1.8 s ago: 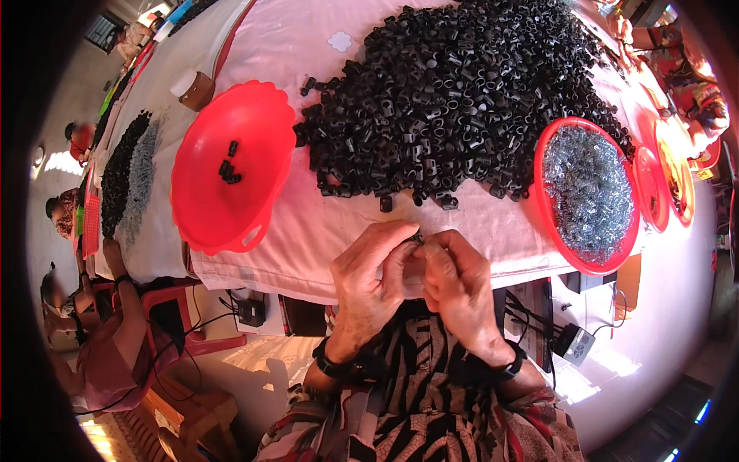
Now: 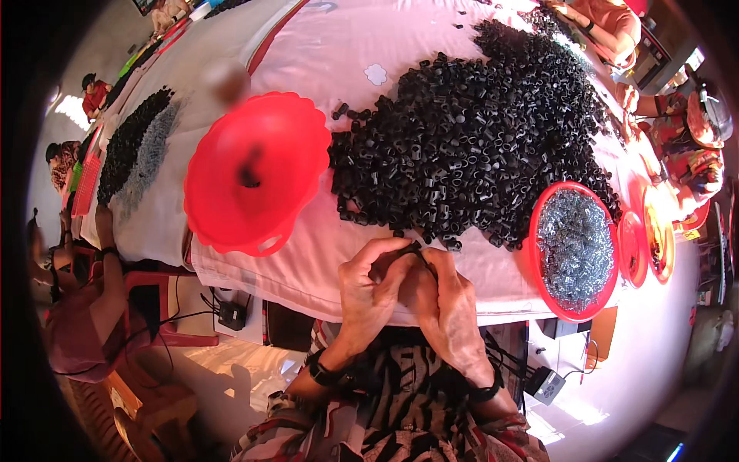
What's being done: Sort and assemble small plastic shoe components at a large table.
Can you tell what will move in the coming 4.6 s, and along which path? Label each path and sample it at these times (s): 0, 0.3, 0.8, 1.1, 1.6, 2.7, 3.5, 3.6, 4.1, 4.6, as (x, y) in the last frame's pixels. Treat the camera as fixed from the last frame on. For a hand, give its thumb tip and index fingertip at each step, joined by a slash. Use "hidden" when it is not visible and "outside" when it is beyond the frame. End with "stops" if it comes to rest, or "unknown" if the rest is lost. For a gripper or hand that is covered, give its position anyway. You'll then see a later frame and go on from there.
black plastic cord-lock shell: (412, 247) (415, 253) (411, 254) (402, 259) (404, 256) (402, 258) (395, 254) (393, 254) (378, 244) (381, 246)
thin black stick tool: (424, 261) (424, 263) (418, 248) (425, 255) (436, 267) (462, 252) (483, 261) (482, 258) (498, 264) (498, 264)
left hand: (406, 255)/(407, 238) (404, 265)/(407, 253) (404, 263)/(404, 249) (399, 269)/(403, 255) (403, 262)/(413, 244) (409, 264)/(409, 247) (401, 262)/(398, 241) (400, 261)/(396, 241) (383, 253)/(384, 233) (383, 257)/(383, 236)
right hand: (423, 279)/(429, 252) (421, 280)/(428, 258) (424, 262)/(423, 262) (427, 262)/(426, 255) (444, 285)/(442, 255) (452, 258)/(455, 238) (487, 274)/(492, 250) (485, 271)/(490, 249) (446, 264)/(445, 253) (411, 268)/(415, 248)

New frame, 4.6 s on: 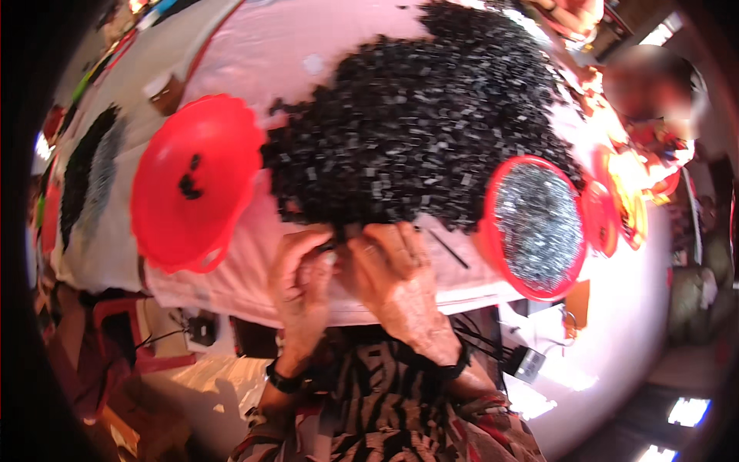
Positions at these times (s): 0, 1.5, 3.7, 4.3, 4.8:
black plastic cord-lock shell: (327, 245) (326, 241) (402, 261) stops
left hand: (331, 256)/(327, 234) (326, 254)/(323, 232) (399, 276)/(401, 251) stops
right hand: (362, 264)/(363, 243) (499, 225)/(498, 221) (525, 229)/(530, 222) (420, 268)/(421, 254) (417, 268)/(417, 259)

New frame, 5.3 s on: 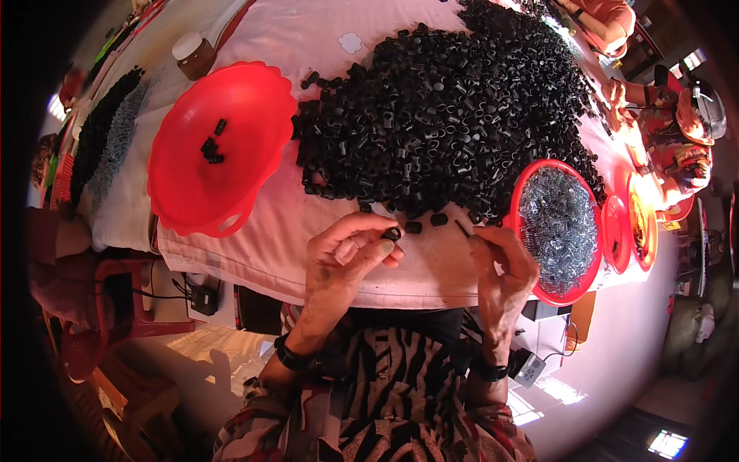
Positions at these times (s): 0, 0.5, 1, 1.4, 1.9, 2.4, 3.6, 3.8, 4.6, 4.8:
black plastic cord-lock shell: (391, 234) (350, 218) (356, 220) (361, 222) (400, 240) (402, 243) (401, 240) (399, 235) stops
small black plastic plunger: (439, 219) (409, 228) (411, 229) (412, 231) (414, 233) (410, 235) (408, 233) (402, 235) stops
left hand: (385, 245)/(391, 223) (346, 231)/(347, 210) (352, 231)/(351, 211) (358, 231)/(359, 213) (394, 249)/(397, 232) (398, 253)/(402, 236) (397, 251)/(400, 235) (391, 247)/(392, 233) (394, 242)/(392, 236) (393, 239)/(393, 233)
right hand: (481, 244)/(482, 233) (424, 240)/(419, 232) (388, 239)/(391, 229) (383, 249)/(386, 238) (421, 246)/(425, 229) (413, 245)/(421, 232) (410, 245)/(418, 225) (401, 254)/(411, 224) (396, 251)/(406, 227) (394, 254)/(405, 228)

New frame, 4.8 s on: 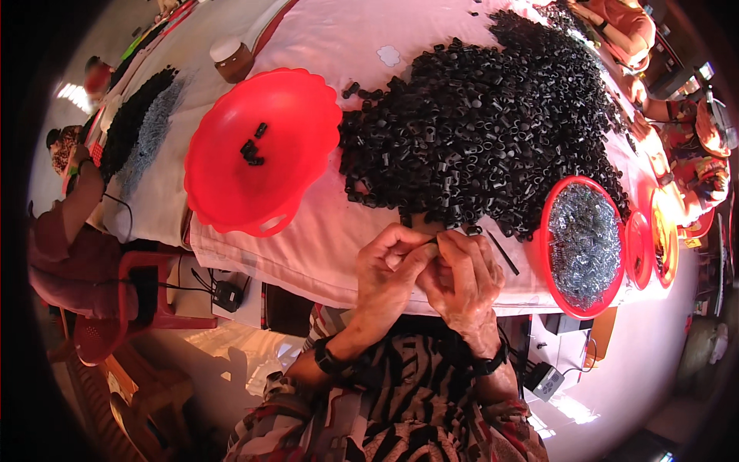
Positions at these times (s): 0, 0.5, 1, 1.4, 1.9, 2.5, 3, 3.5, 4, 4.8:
black electronic box with fan vent: (545, 381) (545, 381) (545, 381) (545, 381) (545, 381) (545, 381) (546, 380) (566, 370) (569, 371) (563, 367)
left hand: (429, 247)/(430, 241) (423, 238)/(430, 236) (276, 208)/(263, 195) (275, 197)/(265, 179) (525, 349)/(542, 348) (534, 394)/(570, 380) (525, 380)/(562, 366) (548, 374)/(579, 352) (556, 381)/(581, 344) (517, 429)/(542, 387)
right hand: (430, 261)/(442, 237) (431, 253)/(446, 226) (440, 308)/(458, 293) (446, 314)/(458, 306) (434, 341)/(433, 333) (427, 321)/(422, 311) (475, 298)/(475, 286) (497, 286)/(499, 274) (525, 243)/(528, 235) (421, 272)/(429, 268)

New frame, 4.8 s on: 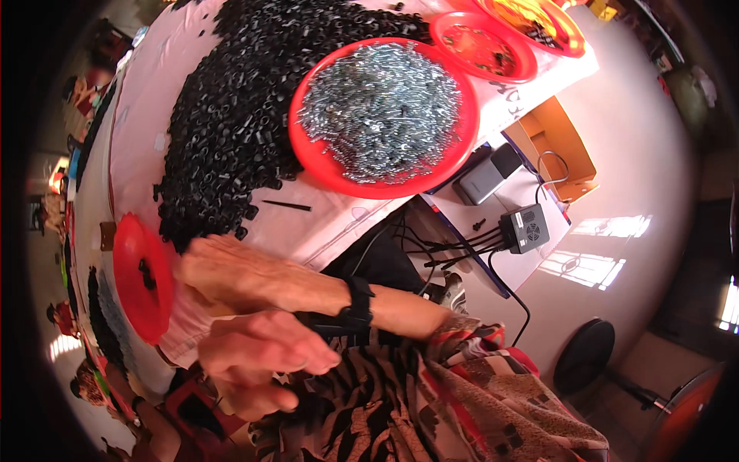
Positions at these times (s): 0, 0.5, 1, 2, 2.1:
left hand: (297, 404)/(297, 350) (250, 311)/(244, 291) (242, 263)/(223, 254) (249, 265)/(231, 248) (249, 265)/(231, 247)
right hand: (205, 294)/(212, 286) (252, 277)/(241, 261) (276, 230)/(265, 225) (247, 244)/(235, 238) (251, 241)/(239, 234)

